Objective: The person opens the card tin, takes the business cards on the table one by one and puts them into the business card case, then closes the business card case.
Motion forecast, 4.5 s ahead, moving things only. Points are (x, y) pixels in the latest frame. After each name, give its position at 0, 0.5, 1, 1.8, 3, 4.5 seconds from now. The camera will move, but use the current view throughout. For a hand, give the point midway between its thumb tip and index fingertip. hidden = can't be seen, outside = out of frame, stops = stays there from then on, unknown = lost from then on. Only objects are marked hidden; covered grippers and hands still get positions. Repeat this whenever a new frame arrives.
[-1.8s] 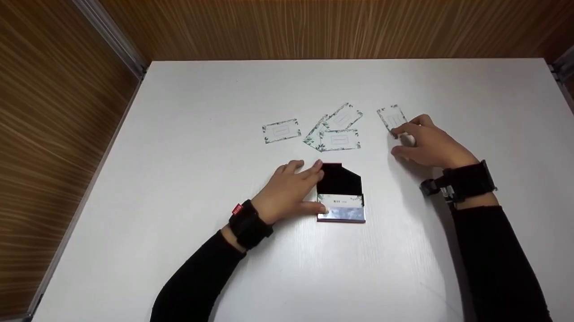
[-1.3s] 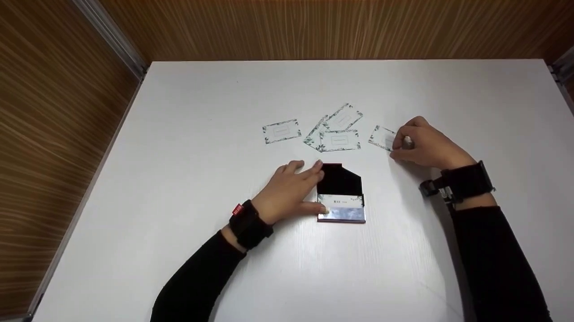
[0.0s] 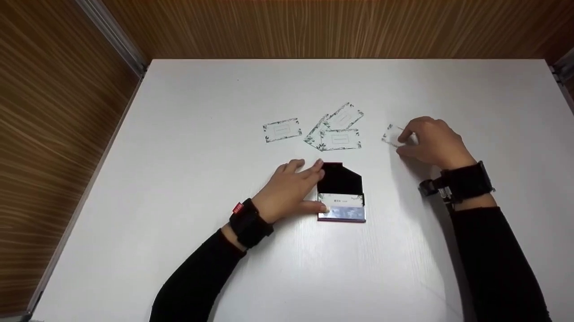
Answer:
white business card with leafy border: (401, 138) (397, 153) (396, 151) (394, 154) (388, 148) (372, 147)
right hand: (404, 143) (400, 149) (398, 148) (397, 151) (400, 150) (384, 139)

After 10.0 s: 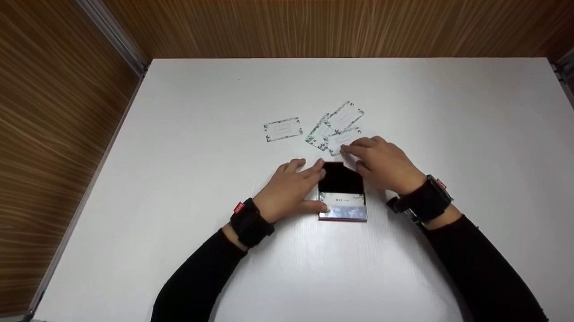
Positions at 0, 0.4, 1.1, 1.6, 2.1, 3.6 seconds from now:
white business card with leafy border: (344, 141) (358, 150) (368, 157) (371, 155) (366, 150) (362, 144)
right hand: (354, 154) (364, 160) (368, 155) (371, 156) (367, 151) (365, 134)

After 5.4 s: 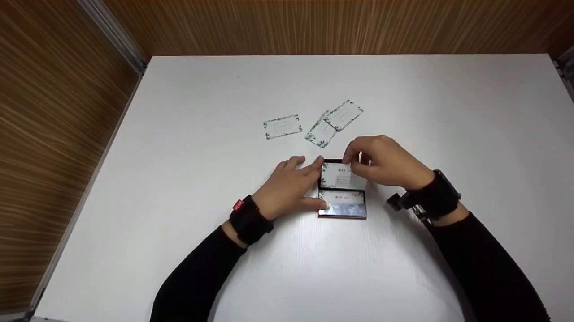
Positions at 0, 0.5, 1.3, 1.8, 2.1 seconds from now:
white business card with leafy border: (343, 176) (342, 186) (342, 197) stops
right hand: (355, 162) (354, 172) (351, 189) (351, 192) (350, 181)

